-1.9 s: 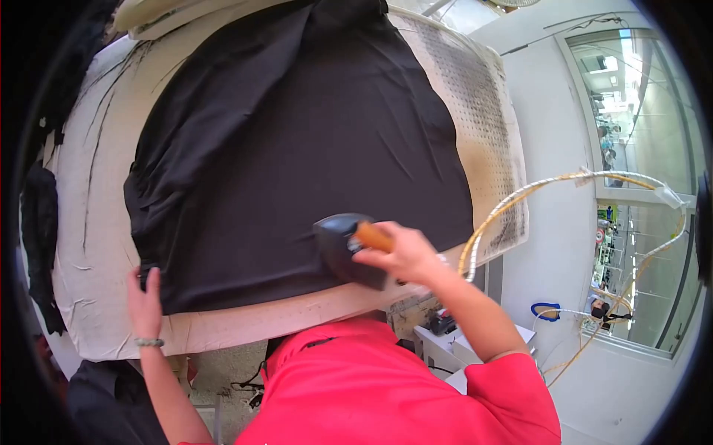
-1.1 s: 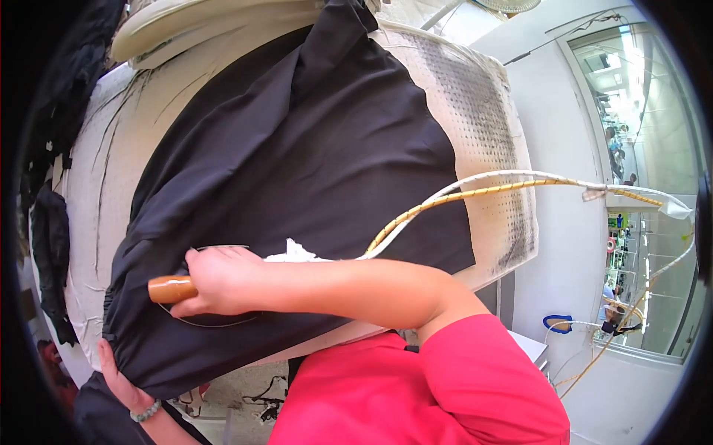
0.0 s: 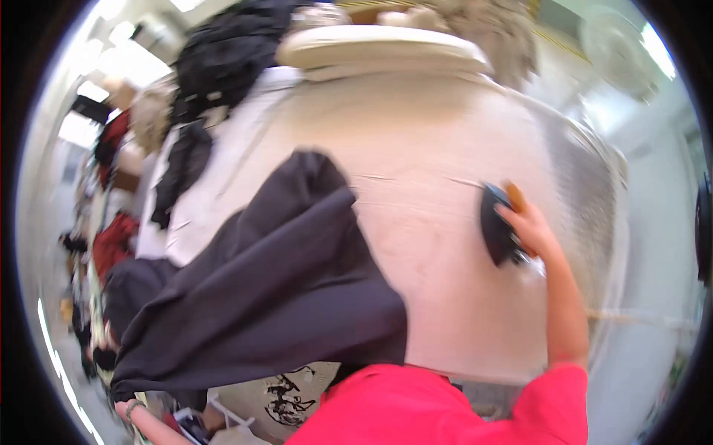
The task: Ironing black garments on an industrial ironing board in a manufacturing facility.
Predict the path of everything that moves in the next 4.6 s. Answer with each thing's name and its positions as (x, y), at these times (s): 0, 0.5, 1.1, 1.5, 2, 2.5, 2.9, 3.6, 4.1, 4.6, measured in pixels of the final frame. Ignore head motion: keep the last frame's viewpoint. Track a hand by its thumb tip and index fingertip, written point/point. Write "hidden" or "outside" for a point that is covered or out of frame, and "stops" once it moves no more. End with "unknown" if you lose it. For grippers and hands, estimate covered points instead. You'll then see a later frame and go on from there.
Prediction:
steam iron with wooden handle: (501, 225) (503, 242) stops
black skirt: (278, 295) (194, 422) (268, 379) (267, 362) (268, 375) (265, 361) (233, 341) (214, 364) (132, 315) (190, 288)
left hand: (103, 384)/(108, 383) (147, 444)/(143, 438) (210, 440)/(201, 430) (230, 425)/(231, 416) (225, 434)/(216, 426) (245, 412)/(242, 408) (190, 428)/(177, 422) (171, 421)/(169, 423) (77, 365)/(77, 369) (220, 401)/(217, 401)
right hand: (497, 210)/(503, 211) (468, 202)/(478, 176) (209, 408)/(196, 408) (191, 414)/(183, 407) (237, 404)/(229, 402) (198, 407)/(191, 405) (147, 334)/(146, 335) (155, 339)/(156, 333) (60, 277)/(59, 262) (248, 304)/(256, 289)

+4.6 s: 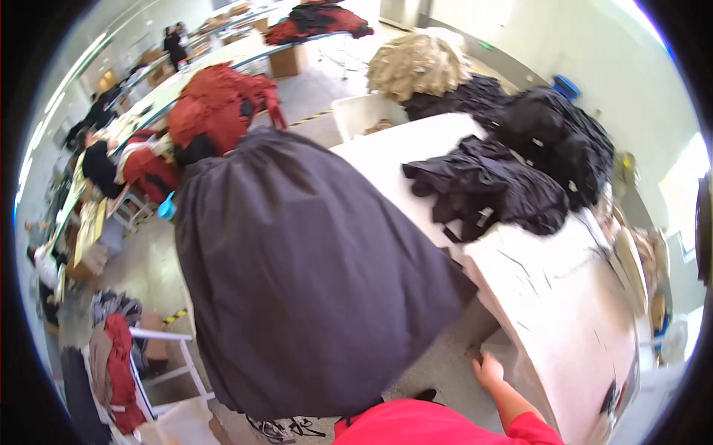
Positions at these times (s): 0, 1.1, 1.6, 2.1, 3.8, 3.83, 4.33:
black skirt: (496, 187) (516, 197) (576, 135) (598, 296) (633, 334) (633, 335) (635, 424)
left hand: (280, 413)/(269, 407) (512, 230)/(528, 215) (643, 97)/(648, 91) (610, 269)/(610, 266) (652, 362)/(653, 356) (652, 362)/(654, 356) (632, 366)/(641, 359)
right hand: (472, 363)/(483, 354) outside outside (611, 406)/(621, 403) (599, 367)/(587, 363) (595, 368)/(585, 364) unknown

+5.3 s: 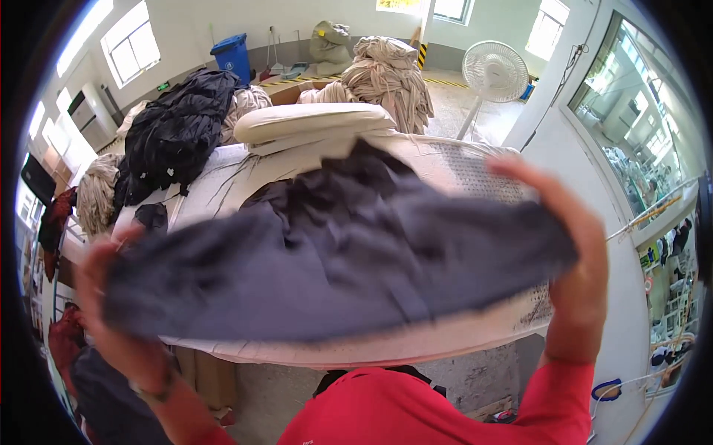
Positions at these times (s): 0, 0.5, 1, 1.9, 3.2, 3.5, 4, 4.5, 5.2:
steam iron with wooden handle: (449, 244) (449, 244) (449, 244) (445, 244) (399, 296) (408, 293) (457, 271) (446, 273) (317, 305)
black skirt: (340, 261) (336, 180) (343, 247) (348, 259) (346, 266) (350, 265) (353, 263) (347, 261) (320, 250)
left hand: (110, 268)/(119, 230) (253, 250)/(268, 235) (313, 321)/(326, 307) (380, 313)/(388, 322) (374, 319)/(383, 329) (371, 319)/(379, 330) (393, 314)/(400, 326) (331, 321)/(337, 330) (337, 333)/(347, 341)
right hand: (525, 208)/(487, 165) (431, 228)/(419, 208) (407, 305)/(391, 290) (455, 239)/(461, 224) (417, 292)/(419, 287) (430, 299)/(431, 294) (460, 269)/(467, 256) (454, 269)/(461, 261) (342, 296)/(336, 293)

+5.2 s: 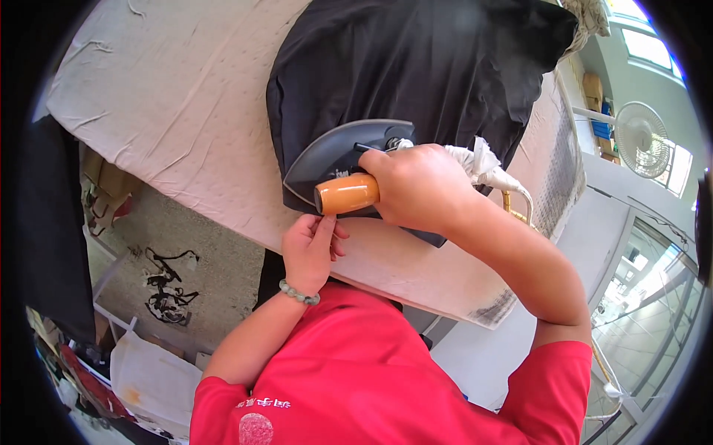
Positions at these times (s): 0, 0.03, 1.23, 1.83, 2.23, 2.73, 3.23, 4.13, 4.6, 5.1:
steam iron with wooden handle: (348, 169) (348, 169) (327, 143) (415, 209) (504, 258) (514, 256) (520, 253) (524, 257) stops
black skirt: (412, 83) (413, 83) (418, 59) (429, 108) (441, 109) (487, 95) (527, 116) (302, 92) (306, 66) (151, 81)
left hand: (331, 211)/(337, 229) (331, 212)/(337, 230) (361, 227)/(368, 232) (268, 203)/(273, 193) (275, 201)/(287, 196) (396, 216)/(382, 216) (466, 211)/(440, 224) unknown
right hand: (388, 176)/(382, 162) (385, 182)/(379, 170) (361, 164)/(367, 152) (417, 235)/(423, 227) (506, 254)/(512, 251) (518, 246)/(519, 250) (523, 236)/(530, 238) (522, 90)/(492, 78) (417, 78)/(426, 75) (611, 135)/(598, 123)

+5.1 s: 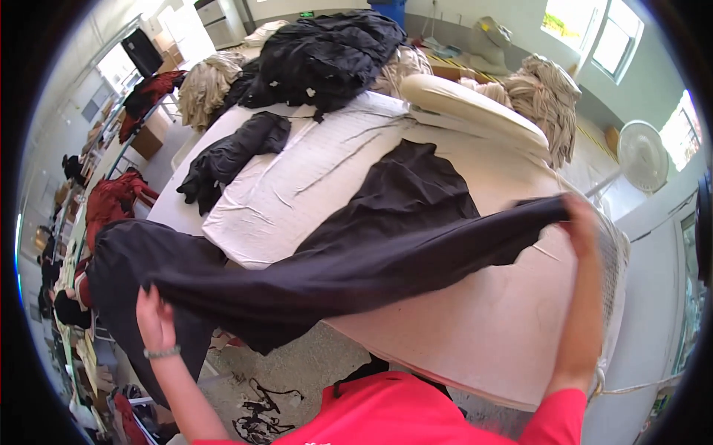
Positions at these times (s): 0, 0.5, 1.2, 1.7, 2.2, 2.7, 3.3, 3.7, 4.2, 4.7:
black skirt: (356, 256) (494, 325) (534, 199) (475, 269) (457, 270) (465, 280) (467, 281) (459, 278) (435, 268) (447, 278)
left hand: (152, 287)/(152, 277) (262, 189)/(290, 190) (301, 106)/(317, 108) (290, 245)/(292, 245) (283, 262)/(280, 258) (338, 297)/(331, 293) (426, 333)/(423, 332) (424, 337)/(423, 331) (309, 260)/(304, 252) (345, 273)/(347, 267)

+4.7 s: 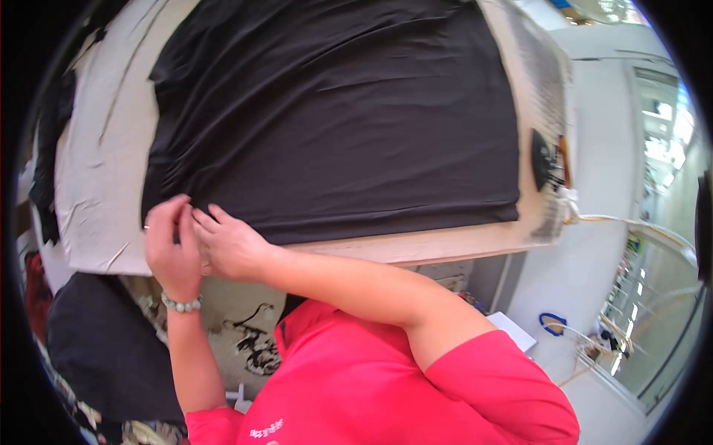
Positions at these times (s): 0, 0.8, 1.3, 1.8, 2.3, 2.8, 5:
steam iron with wooden handle: (548, 161) (548, 161) (548, 161) (548, 161) (548, 161) (548, 161) (475, 195)
black skirt: (340, 122) (363, 118) (365, 128) (368, 133) (376, 130) (369, 138) (369, 138)
left hand: (186, 208)/(183, 199) (293, 212)/(301, 201) (281, 198)/(297, 166) (482, 199)/(493, 179) (433, 211)/(456, 200) (510, 228)/(513, 193) (452, 240)/(451, 230)
right hand: (213, 269)/(206, 230) (503, 213)/(504, 216) (524, 201)/(515, 197) (507, 200)/(504, 200) (506, 197)/(498, 199) (530, 194)/(539, 183) (493, 203)/(491, 189)

